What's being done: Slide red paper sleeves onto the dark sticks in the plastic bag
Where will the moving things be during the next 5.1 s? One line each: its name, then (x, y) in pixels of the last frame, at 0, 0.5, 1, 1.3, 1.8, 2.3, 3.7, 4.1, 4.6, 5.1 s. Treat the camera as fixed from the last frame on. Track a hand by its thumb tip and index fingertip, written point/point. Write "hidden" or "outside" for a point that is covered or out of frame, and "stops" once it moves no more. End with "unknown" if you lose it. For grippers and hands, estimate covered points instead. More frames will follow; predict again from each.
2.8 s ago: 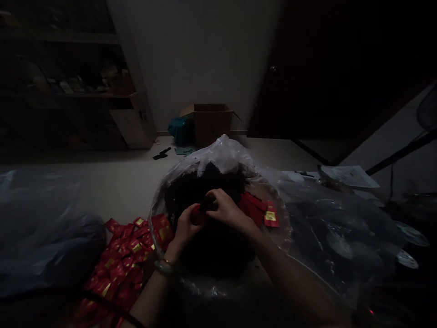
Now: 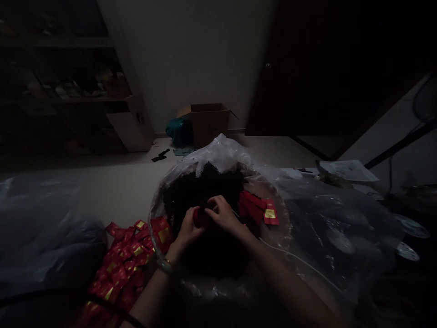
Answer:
red foil packet: (199, 217) (204, 216) (202, 217) (203, 216) (200, 216) (201, 221) (210, 222) stops
left hand: (205, 224)/(201, 208) (210, 220)/(204, 211) (210, 221)/(199, 213) (210, 221)/(198, 214) (208, 221)/(198, 206) (199, 225)/(197, 222) (206, 226)/(207, 223) (208, 222)/(209, 220) (206, 216)/(203, 213) (214, 232)/(212, 213)
right hand: (205, 212)/(205, 208) (214, 208)/(208, 206) (209, 209)/(204, 207) (209, 201)/(209, 199) (209, 209)/(205, 203) (209, 225)/(209, 223) (214, 228)/(212, 225) (215, 223)/(212, 220) (213, 216)/(211, 214) (215, 211)/(208, 211)

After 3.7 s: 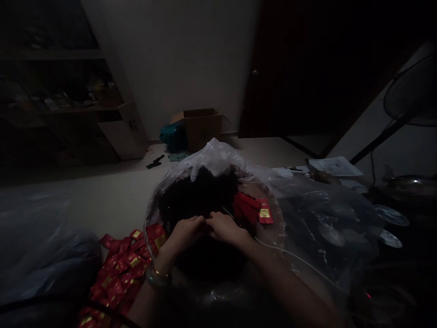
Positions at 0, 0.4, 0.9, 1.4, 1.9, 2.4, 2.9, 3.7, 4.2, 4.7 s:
red foil packet: (206, 226) (207, 224) (204, 225) (205, 224) (208, 229) (204, 225) (197, 221) (198, 221) (202, 216) (201, 216)
left hand: (202, 230)/(203, 227) (203, 226)/(204, 224) (201, 220)/(198, 218) (210, 236)/(208, 217) (212, 245)/(209, 218) (207, 234)/(206, 216) (205, 227)/(197, 216) (209, 229)/(204, 220) (210, 229)/(202, 213) (210, 229)/(201, 214)
right hand: (210, 231)/(208, 229) (210, 226)/(208, 224) (208, 219)/(207, 218) (210, 214)/(203, 215) (214, 229)/(211, 229) (210, 223)/(204, 222) (205, 206)/(202, 204) (204, 226)/(202, 221) (205, 214)/(206, 206) (207, 213)/(208, 215)

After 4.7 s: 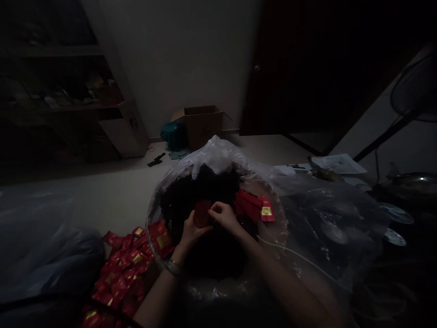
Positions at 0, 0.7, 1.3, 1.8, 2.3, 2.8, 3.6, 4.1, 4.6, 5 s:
red foil packet: (203, 214) (201, 219) (208, 225) (208, 228) (208, 232) (212, 234) (204, 228) (205, 231) (204, 235) (205, 235)
black corded heat-sealing tongs: hidden hidden hidden hidden hidden hidden (229, 215) (213, 222) (207, 220) (207, 218)
left hand: (212, 227)/(203, 212) (210, 224)/(207, 220) (203, 217)/(201, 213) (206, 219)/(203, 219) (206, 220)/(203, 213) (209, 223)/(208, 221) (211, 222)/(211, 220) (214, 229)/(214, 225) stops
right hand: (208, 211)/(210, 212) (206, 217)/(208, 217) (209, 215)/(209, 213) (208, 220)/(207, 214) (207, 220)/(207, 218) (208, 222)/(207, 223) (233, 226)/(231, 209) (214, 230)/(210, 214) (212, 224)/(207, 223) (213, 224)/(208, 222)

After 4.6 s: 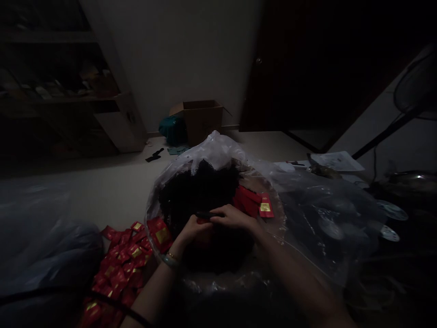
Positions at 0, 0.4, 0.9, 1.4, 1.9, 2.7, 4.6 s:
black corded heat-sealing tongs: (207, 216) (207, 214) (212, 213) (209, 215) (208, 215) (222, 225) (222, 225)
left hand: (214, 224)/(214, 219) (214, 226)/(214, 220) (214, 228)/(213, 224) (214, 227)/(214, 222) (214, 226)/(213, 223) (203, 209)/(203, 219) (206, 211)/(207, 210)
right hand: (211, 220)/(206, 218) (212, 220)/(208, 217) (213, 216)/(210, 215) (211, 219)/(209, 220) (211, 220)/(209, 219) (209, 214)/(210, 212) (242, 212)/(239, 203)

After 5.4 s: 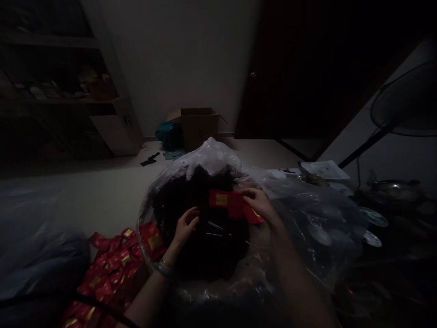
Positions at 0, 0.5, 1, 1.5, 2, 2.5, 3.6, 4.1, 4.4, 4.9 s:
red foil packet: (226, 200) (225, 210) (221, 209) (235, 202) (201, 225) (200, 225) (201, 221) (201, 219) (202, 223) (192, 218)
left hand: (199, 217)/(198, 208) (198, 216)/(196, 207) (200, 218)/(198, 210) (199, 217)/(197, 210) (200, 220)/(203, 219) (200, 220)/(202, 219) (192, 213)/(193, 214) (199, 222)/(195, 205) (199, 228)/(202, 214) (195, 221)/(189, 209)
right hand: (244, 199)/(237, 194) (241, 201)/(238, 198) (233, 205)/(231, 200) (248, 201)/(244, 198) (215, 211)/(208, 210) (205, 213)/(200, 202) (199, 223)/(195, 222) (203, 213)/(197, 222) (198, 213)/(192, 223) (207, 240)/(206, 208)

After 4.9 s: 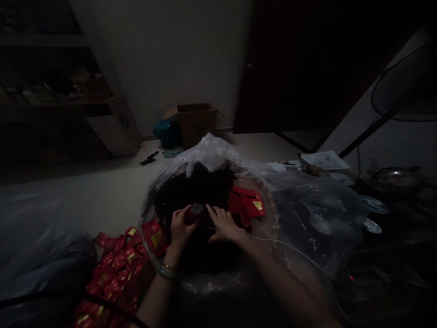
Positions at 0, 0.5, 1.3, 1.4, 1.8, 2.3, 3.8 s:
black corded heat-sealing tongs: hidden (224, 207) (232, 201) stops
right hand: (209, 235)/(207, 204) (207, 217)/(201, 198) (210, 223)/(206, 201) (206, 227)/(199, 209) (213, 231)/(204, 221) (202, 205)/(197, 200) (223, 226)/(214, 221)

